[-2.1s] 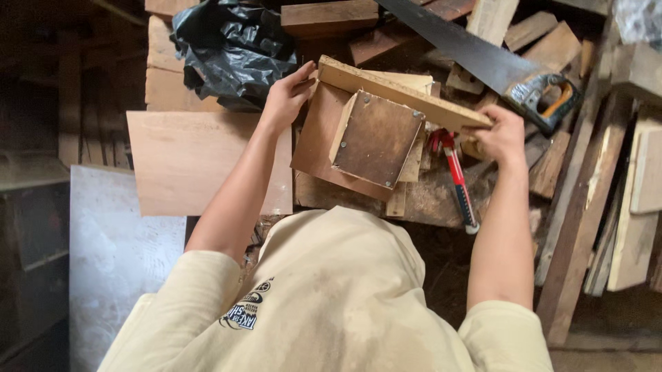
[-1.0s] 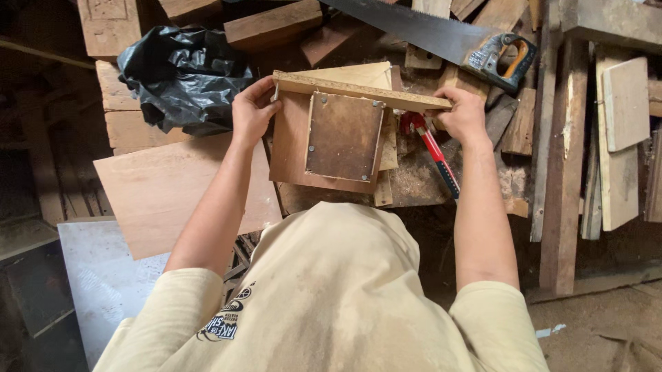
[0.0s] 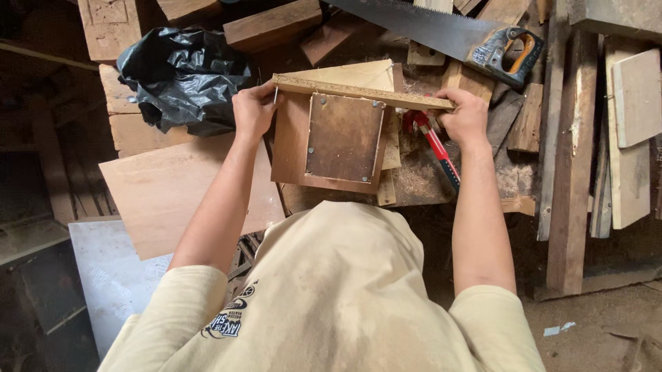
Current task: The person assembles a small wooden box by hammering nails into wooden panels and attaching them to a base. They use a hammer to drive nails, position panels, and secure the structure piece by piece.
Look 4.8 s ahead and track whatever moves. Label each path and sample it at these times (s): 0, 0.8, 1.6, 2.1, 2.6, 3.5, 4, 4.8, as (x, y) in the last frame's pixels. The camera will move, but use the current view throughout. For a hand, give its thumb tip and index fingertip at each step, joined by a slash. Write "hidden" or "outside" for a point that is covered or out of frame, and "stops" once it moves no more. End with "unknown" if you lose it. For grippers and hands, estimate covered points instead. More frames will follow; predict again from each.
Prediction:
long narrow wooden board: (363, 93) (348, 93) (349, 89) (361, 84) (388, 64) (401, 144) (409, 206) (346, 241)
red claw hammer: (437, 148) (437, 148) (437, 148) (437, 148) (437, 148) (437, 148) (437, 148) (480, 215)
left hand: (280, 95)/(274, 79) (282, 90)/(273, 78) (284, 88)/(273, 79) (289, 88)/(272, 68) (241, 48)/(232, 17) (401, 177)/(385, 134) (389, 200)/(400, 168) (388, 249)/(407, 204)
right hand: (433, 110)/(437, 95) (434, 110)/(432, 97) (438, 108)/(431, 92) (448, 93)/(446, 77) (477, 119)/(484, 96) (428, 227)/(435, 200) (429, 218)/(443, 201) (473, 241)/(474, 223)

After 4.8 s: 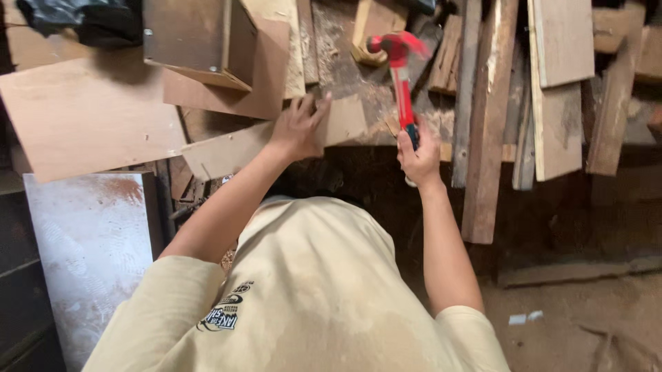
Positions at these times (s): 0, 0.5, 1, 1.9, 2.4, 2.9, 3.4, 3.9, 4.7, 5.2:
long narrow wooden board: (267, 139) (293, 138) (293, 137) (300, 135) (299, 142) (296, 143) (296, 146) (323, 142) (273, 121) (273, 130)
red claw hammer: (403, 98) (417, 151) (415, 159) (412, 153) (404, 144) (405, 135) (432, 136) (446, 154) (417, 147) (390, 107)
left hand: (319, 156)/(329, 96) (337, 151)/(344, 98) (357, 129)/(357, 94) (359, 128)/(362, 98) (357, 130)/(357, 96) (355, 131)/(356, 97) (353, 133)/(355, 101) (380, 140)/(392, 109) (324, 86)/(326, 56) (331, 101)/(325, 62)
right hand: (402, 134)/(407, 118) (407, 178)/(412, 168) (410, 183)/(412, 172) (396, 173)/(400, 166) (403, 171)/(409, 164) (407, 161)/(414, 152) (423, 166)/(429, 155) (439, 179)/(443, 170) (417, 172)/(422, 160) (390, 139)/(395, 130)

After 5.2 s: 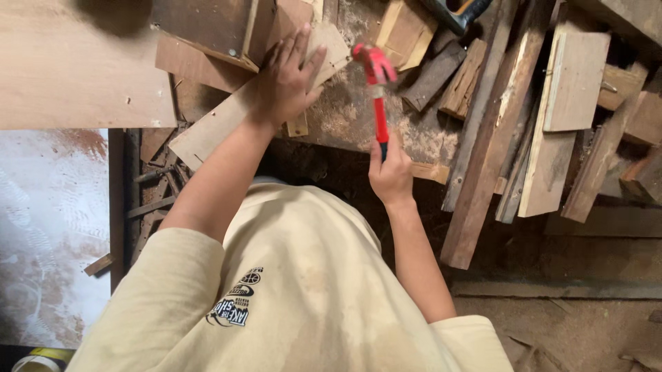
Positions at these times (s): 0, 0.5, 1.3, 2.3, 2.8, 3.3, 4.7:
long narrow wooden board: (251, 101) (249, 102) (245, 93) (315, 162) (316, 165) (299, 120) outside
red claw hammer: (380, 109) (404, 120) (385, 110) (415, 94) stops
left hand: (321, 86)/(324, 43) (321, 85)/(323, 44) (321, 89)/(325, 47) (321, 173)/(327, 133) (320, 173)/(325, 133) (312, 141)/(317, 100) outside
right hand: (374, 142)/(380, 134) (376, 140)/(388, 123) (376, 143)/(392, 134) (344, 144)/(343, 162) (341, 146)/(343, 164) (342, 113)/(344, 139) (390, 28)/(397, 32)

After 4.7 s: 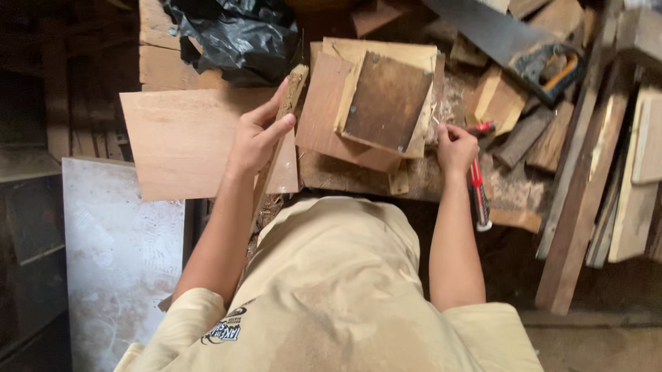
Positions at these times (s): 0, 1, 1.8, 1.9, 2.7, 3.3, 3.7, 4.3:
long narrow wooden board: (274, 150) (180, 117) (195, 97) (181, 94) (194, 90) (223, 107) stops
wooden box with plywood base: (372, 105) (372, 105) (372, 105) (372, 105) (372, 105) (372, 105) (380, 94) (379, 83)
left hand: (291, 117)/(287, 82) (262, 105)/(255, 72) (235, 75)/(212, 63) (225, 71)/(204, 49) (246, 122)/(216, 79) (280, 110)/(272, 87) (314, 97)/(315, 74) (310, 34)/(310, 24)
right hand: (441, 125)/(447, 126) (264, 146)/(263, 143) (293, 72)/(292, 74) (291, 70)/(292, 74) (286, 103)/(292, 96) (446, 99)/(452, 89) (406, 114)/(421, 98) (375, 139)/(398, 123)

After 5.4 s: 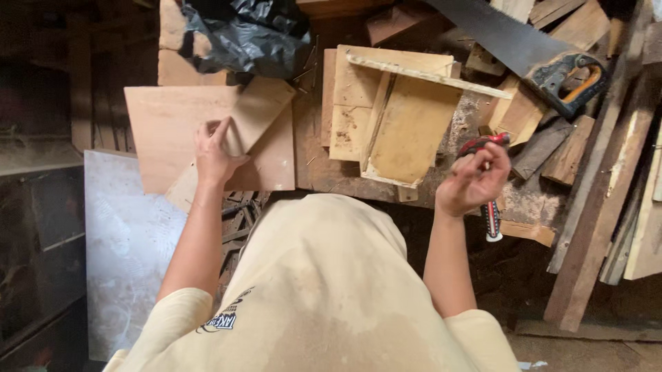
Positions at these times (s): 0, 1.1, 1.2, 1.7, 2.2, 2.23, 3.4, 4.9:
long narrow wooden board: (234, 139) (454, 145) (454, 141) (414, 125) (395, 113) (395, 112) (404, 97) (381, 42)
left hand: (249, 162)/(229, 119) (292, 38)/(288, 14) (285, 44)/(296, 31) (281, 86)/(269, 41) (274, 100)/(260, 71) (273, 101)/(259, 72) (439, 168)/(492, 111) outside
right hand: (468, 169)/(481, 150) (530, 201)/(528, 180) (525, 206)/(526, 183) (498, 154)/(520, 142) (497, 154)/(487, 130) (493, 152)/(487, 128) (506, 146)/(504, 126) (464, 197)/(463, 134)

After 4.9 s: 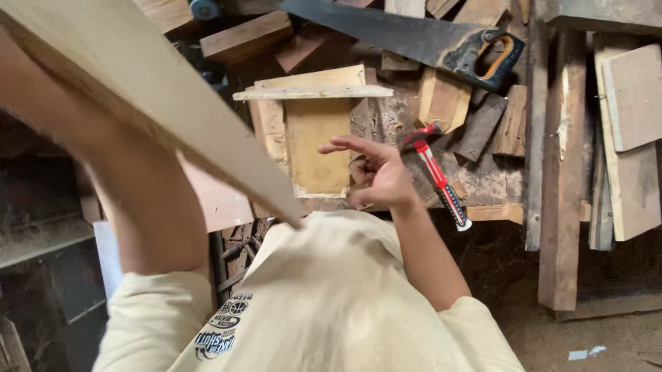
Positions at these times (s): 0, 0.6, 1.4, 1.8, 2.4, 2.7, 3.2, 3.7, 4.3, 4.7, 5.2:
long narrow wooden board: (145, 93) (232, 105) (264, 113) (294, 116) (305, 112) (308, 110) (302, 113) (308, 114) (308, 108) (314, 114) (258, 90)
left hand: (128, 14)/outside (85, 22)/outside (176, 130)/(176, 121) (215, 145)/(209, 131) (208, 134)/(218, 123) (205, 127)/(221, 127) (196, 122)/(180, 102) (205, 117)/(190, 94) (212, 110)/(193, 83) (215, 114)/(202, 93) (211, 110)/(199, 91)
right hand: (348, 201)/(335, 140) (336, 187)/(328, 162) (400, 132)/(385, 115) (408, 120)/(406, 108) (421, 119)/(418, 114) (427, 113)/(425, 111) (432, 115)/(427, 109) (435, 117)/(434, 108) (432, 112)/(431, 103) (447, 110)/(445, 107) (282, 87)/(279, 60)

